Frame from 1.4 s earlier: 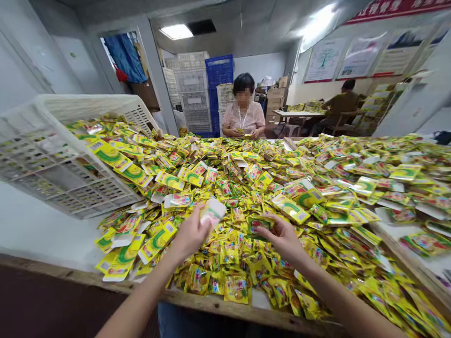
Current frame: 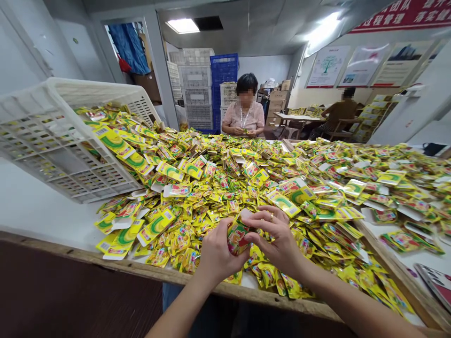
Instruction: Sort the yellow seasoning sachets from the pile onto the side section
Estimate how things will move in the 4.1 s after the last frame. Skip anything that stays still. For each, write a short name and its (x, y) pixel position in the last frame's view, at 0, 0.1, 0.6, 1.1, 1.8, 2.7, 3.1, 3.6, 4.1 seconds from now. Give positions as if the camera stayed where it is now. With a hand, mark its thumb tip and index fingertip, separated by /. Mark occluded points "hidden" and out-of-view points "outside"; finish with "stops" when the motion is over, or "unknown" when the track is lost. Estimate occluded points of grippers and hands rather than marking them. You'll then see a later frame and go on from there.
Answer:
yellow-green carton: (238, 236) (238, 236) (240, 232) (244, 235) (317, 196) hidden hidden hidden hidden
bunch of yellow sachets: hidden hidden hidden hidden hidden hidden (243, 208) (240, 210) (232, 218)
left hand: (246, 243)/(236, 223) (247, 243)/(237, 225) (248, 244)/(231, 219) (249, 243)/(234, 222) (241, 243)/(237, 224) (217, 204)/(219, 196) (216, 202)/(217, 201) (214, 195)/(216, 199) (229, 214)/(227, 221)
right hand: (244, 232)/(241, 223) (243, 237)/(240, 225) (252, 231)/(246, 228) (254, 240)/(246, 233) (318, 193)/(322, 198) (229, 201)/(230, 201) (248, 213)/(239, 202) (240, 210)/(236, 208) (240, 207)/(236, 213)

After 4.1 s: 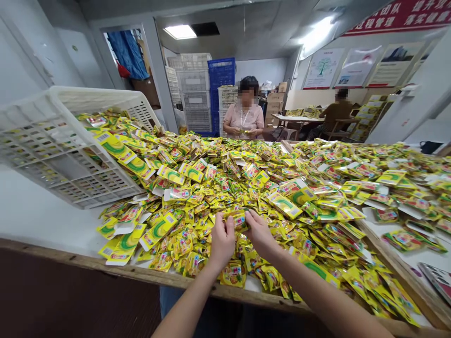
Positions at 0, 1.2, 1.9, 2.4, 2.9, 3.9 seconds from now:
yellow-green carton: (158, 231) (238, 236) (238, 240) (240, 242) (243, 238) hidden
bunch of yellow sachets: (236, 221) (256, 231) (256, 223) hidden hidden hidden
left hand: (232, 216)/(231, 223) (234, 247)/(229, 225) (244, 246)/(232, 231) (244, 247)/(233, 234) (245, 244)/(234, 230) (249, 261)/(242, 241)
right hand: (244, 209)/(240, 215) (251, 228)/(249, 228) (250, 225)/(249, 227) (242, 238)/(251, 227) (245, 244)/(244, 243) (265, 200)/(267, 188)

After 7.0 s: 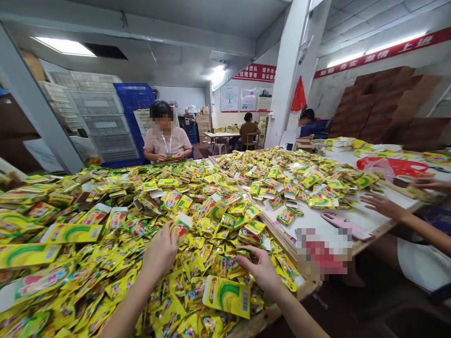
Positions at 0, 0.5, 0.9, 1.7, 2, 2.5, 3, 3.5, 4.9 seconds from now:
yellow-green carton: (180, 226) (185, 271) (185, 284) (178, 309) (170, 310) (172, 316) hidden hidden hidden
bunch of yellow sachets: (243, 256) (200, 251) (198, 260) hidden hidden hidden hidden hidden hidden
left hand: (176, 236)/(172, 225) (198, 275)/(182, 258) (190, 287)/(179, 270) (189, 315)/(169, 290) (172, 311)/(161, 304) (172, 316)/(163, 310) (149, 330)/(136, 304) (146, 316)/(148, 298) (60, 257)/(50, 262)
right hand: (236, 255)/(235, 250) (198, 254)/(195, 249) (187, 273)/(191, 266) (172, 310)/(177, 306) (174, 306)/(175, 315) (175, 315)/(175, 316) unknown

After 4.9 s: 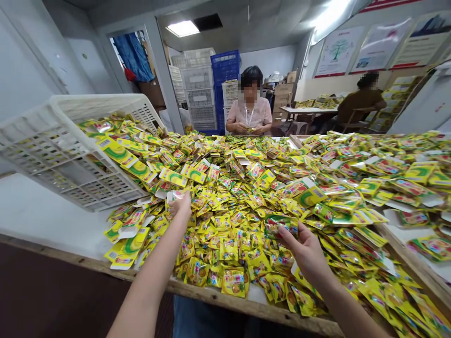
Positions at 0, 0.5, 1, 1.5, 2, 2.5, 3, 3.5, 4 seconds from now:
yellow-green carton: (177, 197) (197, 211) (224, 229) (262, 254) (261, 264) (258, 259) (260, 257) (251, 267) (384, 191)
bunch of yellow sachets: (281, 227) (288, 239) (295, 241) (281, 245) (275, 250) hidden hidden hidden hidden
right hand: (278, 227)/(279, 223) (284, 238)/(284, 233) (292, 238)/(294, 231) (279, 252)/(274, 240) (276, 255)/(277, 252) (265, 257)/(265, 256) (259, 261)/(258, 264) (262, 271)/(256, 268) (386, 196)/(412, 188)

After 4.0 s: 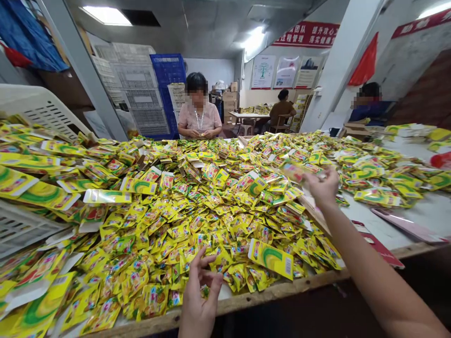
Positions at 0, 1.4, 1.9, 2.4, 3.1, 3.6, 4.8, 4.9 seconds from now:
yellow-green carton: (39, 312) (39, 312) (28, 308) (161, 294) (186, 284) (184, 289) (203, 275) (204, 273)
bunch of yellow sachets: hidden (214, 245) (219, 258) (212, 265) (215, 250) (207, 258) hidden hidden
left hand: (218, 272)/(205, 250) (213, 249)/(212, 249) (69, 293)/(45, 288) (182, 301)/(160, 272) (197, 286)/(183, 267) (196, 288)/(180, 271) (214, 280)/(200, 257) (215, 279)/(197, 253)
right hand: (299, 177)/(311, 169) (209, 249)/(211, 245) (214, 253)/(217, 249) (207, 253)/(207, 252) (209, 249)/(213, 244) (198, 268)/(205, 272) (202, 289)/(204, 279) (205, 278)/(206, 278)

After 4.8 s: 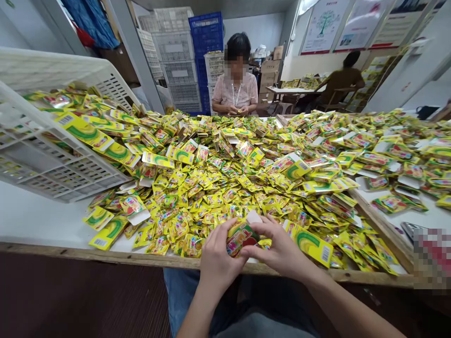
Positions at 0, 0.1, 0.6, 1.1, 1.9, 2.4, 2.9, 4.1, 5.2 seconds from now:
yellow-green carton: (242, 235) (242, 233) (243, 232) (364, 144) (384, 137) stops
yellow-green carton: (134, 208) (134, 208) (134, 208) (134, 208) (134, 208) (134, 208) (134, 208) (142, 199) (230, 228)
bunch of yellow sachets: hidden hidden hidden hidden (257, 180) (253, 196) (261, 205) (249, 223) (247, 214)
left hand: (247, 242)/(236, 220) (249, 242)/(234, 217) (245, 233)/(231, 224) (225, 245)/(216, 233) (220, 171)/(217, 158) (221, 176)/(220, 169) (231, 183)/(232, 181) (153, 206)/(160, 196) (234, 226)/(220, 220)
right hand: (239, 246)/(239, 239) (242, 238)/(241, 239) (255, 232)/(255, 219) (347, 150)/(370, 144) (249, 183)/(251, 182) (245, 191)/(250, 194) (253, 198)/(259, 200) (246, 223)/(246, 223) (239, 223)/(242, 214)

